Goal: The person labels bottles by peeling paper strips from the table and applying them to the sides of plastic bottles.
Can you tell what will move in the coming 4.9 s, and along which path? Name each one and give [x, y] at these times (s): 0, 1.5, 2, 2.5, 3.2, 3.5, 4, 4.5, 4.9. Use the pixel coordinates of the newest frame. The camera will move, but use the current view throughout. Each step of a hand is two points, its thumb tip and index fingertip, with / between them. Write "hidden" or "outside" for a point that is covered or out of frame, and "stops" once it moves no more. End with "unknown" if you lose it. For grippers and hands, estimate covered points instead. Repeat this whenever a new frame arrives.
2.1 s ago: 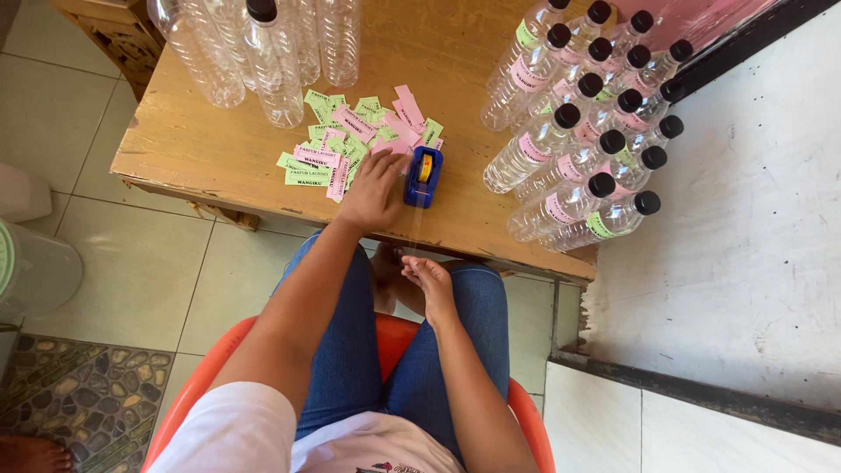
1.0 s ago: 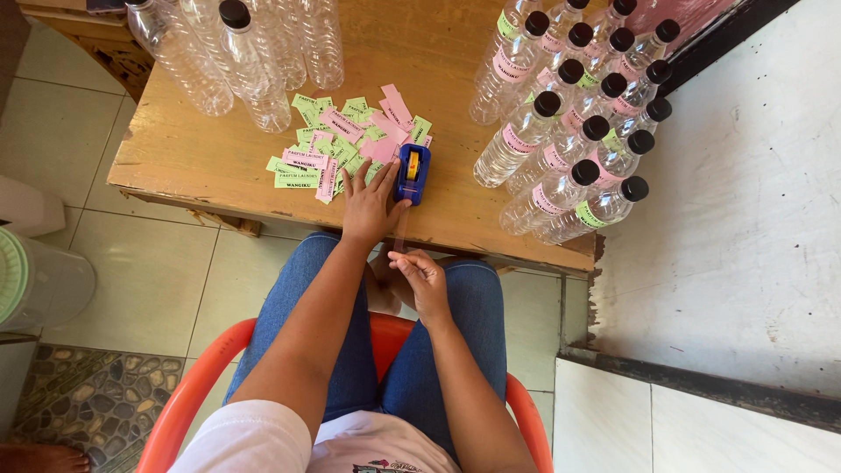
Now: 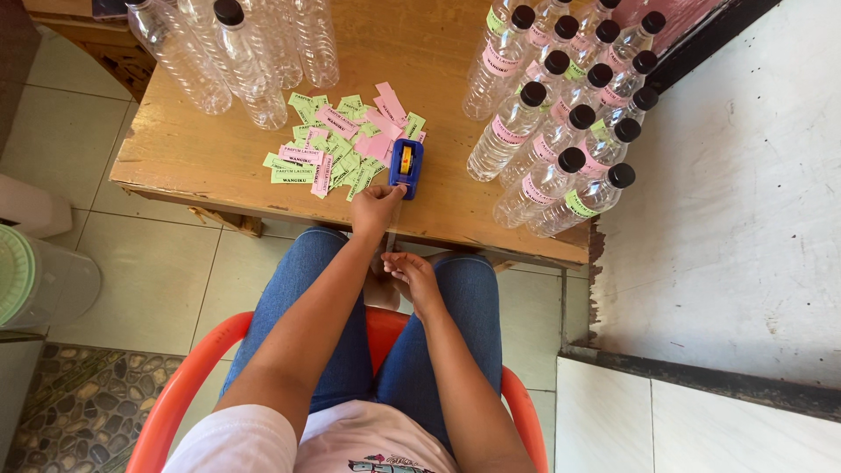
strip of clear tape: [393, 226] [393, 226] [393, 227] [393, 227] [392, 226] [392, 227] [392, 226] [370, 240] [347, 239]
left hand: [404, 190]/[401, 196] [400, 190]/[400, 196] [400, 190]/[401, 198] [400, 191]/[402, 198] [403, 191]/[401, 199] [403, 191]/[402, 199] [398, 190]/[398, 195] [363, 239]/[353, 160] [337, 237]/[310, 151]
right hand: [394, 255]/[385, 254] [394, 255]/[386, 256] [393, 256]/[386, 256] [394, 255]/[386, 256] [394, 255]/[386, 256] [395, 255]/[386, 257] [394, 255]/[385, 257] [382, 249]/[373, 244] [353, 244]/[348, 240]

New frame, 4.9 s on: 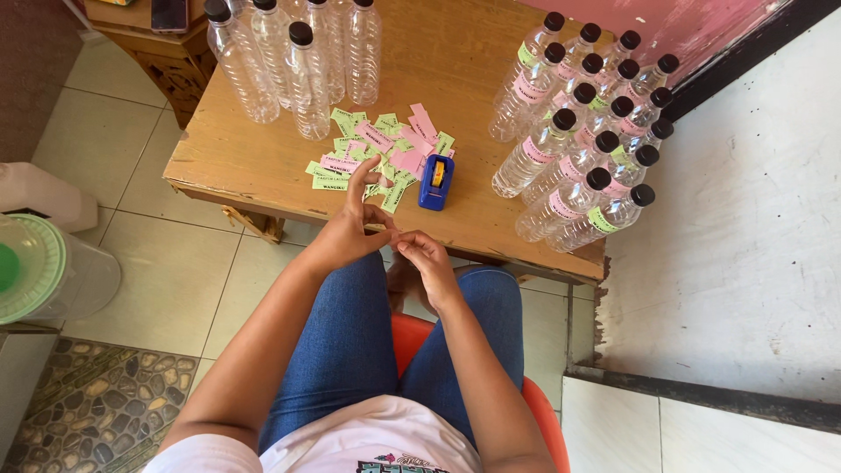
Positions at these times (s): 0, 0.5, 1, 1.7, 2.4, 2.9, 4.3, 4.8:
pink paper label: [340, 163] [340, 163] [340, 163] [334, 161] [353, 158] [364, 185] [388, 206] [391, 208]
strip of clear tape: [396, 238] [352, 226] [329, 208] [331, 202] [333, 206] [346, 214] [363, 226] [367, 226]
left hand: [388, 235]/[373, 156] [336, 213]/[304, 139] [328, 207]/[280, 138] [325, 205]/[296, 146] [328, 207]/[303, 147] [343, 220]/[331, 150] [365, 220]/[354, 158] [365, 221]/[364, 164]
right hand: [398, 244]/[392, 240] [358, 242]/[345, 242] [373, 209]/[376, 192] [342, 170]/[338, 148] [359, 163]/[358, 153] [359, 189]/[358, 178] [388, 212]/[384, 198] [393, 210]/[388, 203]

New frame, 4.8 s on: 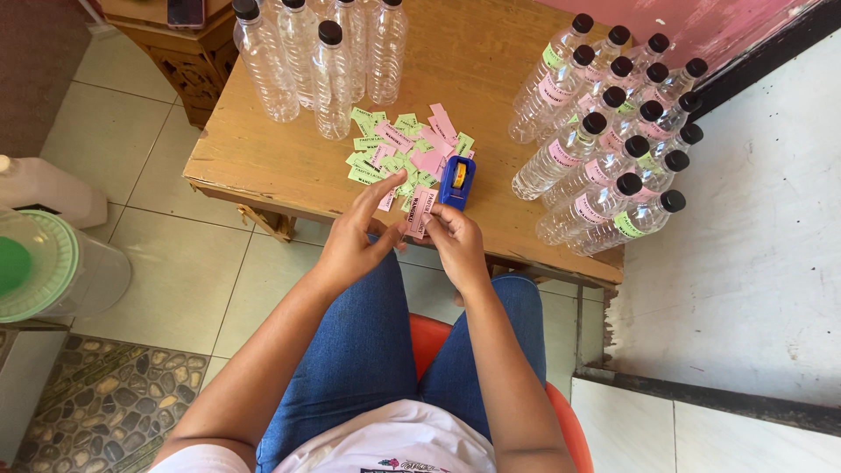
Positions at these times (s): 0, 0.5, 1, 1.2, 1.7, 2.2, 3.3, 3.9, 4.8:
pink paper label: [420, 213] [436, 211] [424, 214] [419, 218] [413, 220] [418, 218] [388, 200] [398, 199] [434, 250]
left hand: [401, 228]/[404, 171] [404, 234]/[402, 174] [412, 248]/[414, 178] [409, 251]/[416, 180] [403, 248]/[413, 177] [400, 250]/[416, 178] [368, 231]/[373, 151] [396, 214]/[368, 156] [430, 259]/[430, 209]
right hand: [425, 216]/[419, 208] [435, 212]/[429, 206] [424, 216]/[417, 211] [421, 223]/[413, 213] [417, 228]/[409, 215] [411, 224]/[406, 218] [397, 253]/[403, 223] [406, 253]/[419, 219] [426, 219]/[427, 211]

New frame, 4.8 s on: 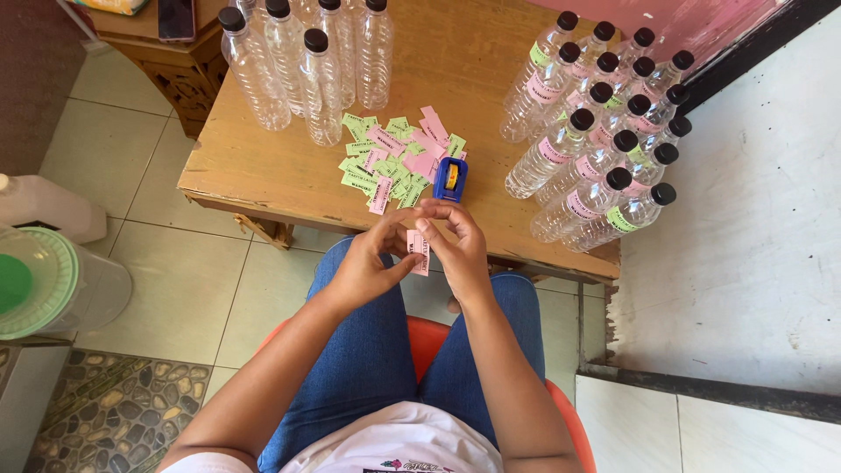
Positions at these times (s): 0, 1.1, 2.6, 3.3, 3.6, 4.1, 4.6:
clear plastic bottle with black cap: [321, 92] [321, 92] [321, 92] [324, 92] [334, 104] [420, 175] [435, 181]
pink paper label: [418, 251] [412, 246] [331, 195] [311, 189] [317, 186] [343, 194] [345, 195]
left hand: [422, 261]/[420, 211] [415, 254]/[416, 235] [346, 194]/[344, 194] [315, 186]/[310, 191] [321, 184]/[316, 190] [350, 195]/[341, 199] [353, 197]/[344, 201]
right hand: [416, 221]/[417, 214] [438, 204]/[426, 165] [367, 111]/[389, 64] [312, 115]/[346, 84] [322, 127]/[356, 94] [402, 195]/[440, 169] [414, 198]/[455, 178]

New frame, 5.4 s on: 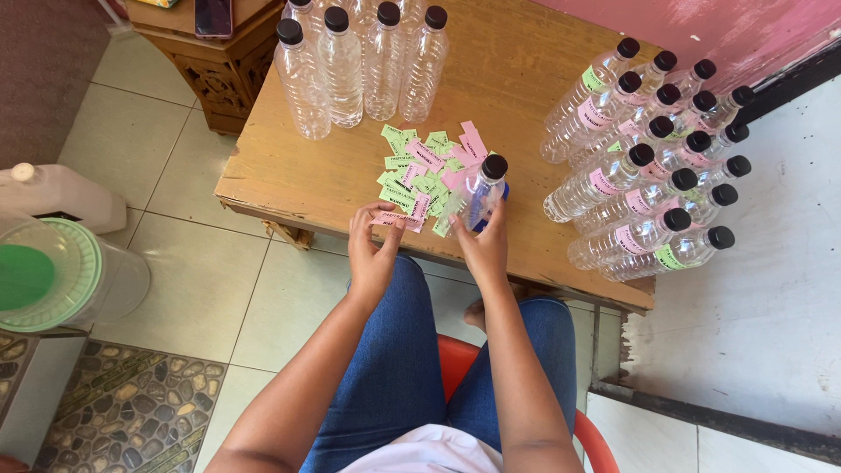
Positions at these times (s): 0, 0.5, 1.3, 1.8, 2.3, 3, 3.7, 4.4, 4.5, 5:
pink paper label: [397, 219] [400, 221] [399, 221] [405, 224] [429, 238] [472, 263] [485, 243] [476, 221] stops
left hand: [404, 221]/[393, 223] [408, 223]/[397, 224] [409, 223]/[401, 225] [412, 228]/[406, 225] [435, 238]/[431, 226] [448, 254]/[444, 237] [453, 230]/[450, 226] [449, 198]/[449, 197] [450, 196]/[451, 194] [457, 191]/[457, 188]
right hand: [448, 216]/[498, 193] [450, 221]/[503, 190] [449, 225]/[484, 202] [446, 227]/[498, 201] [462, 275]/[490, 249] [485, 272]/[487, 274] [502, 255]/[511, 259] [490, 237]/[498, 241] stops

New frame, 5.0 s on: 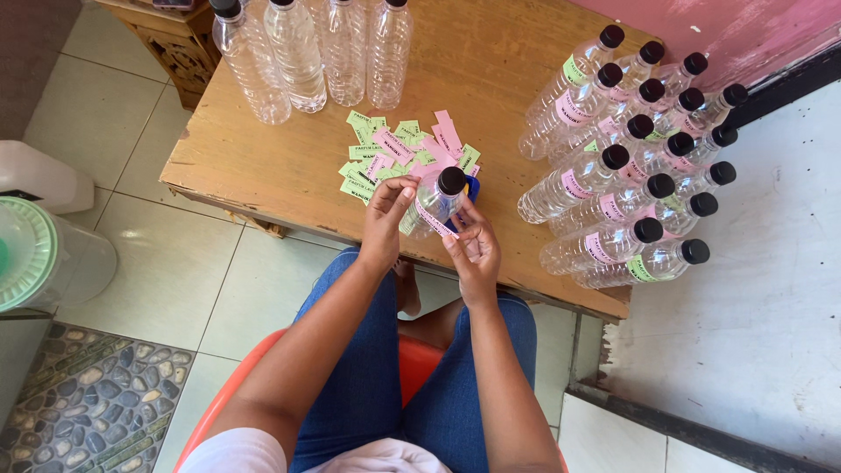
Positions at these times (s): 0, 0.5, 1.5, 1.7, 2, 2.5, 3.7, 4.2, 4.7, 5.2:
left hand: [412, 189]/[413, 186] [416, 185]/[404, 170] [447, 230]/[424, 162] [446, 230]/[422, 162] [444, 233]/[420, 163] [445, 233]/[416, 165] [442, 241]/[413, 173] stops
right hand: [445, 236]/[455, 240] [451, 234]/[461, 239] [443, 226]/[455, 220] [442, 226]/[453, 221] [447, 223]/[453, 218] [455, 219]/[470, 223] [449, 214]/[454, 208] [454, 206]/[455, 202] stops

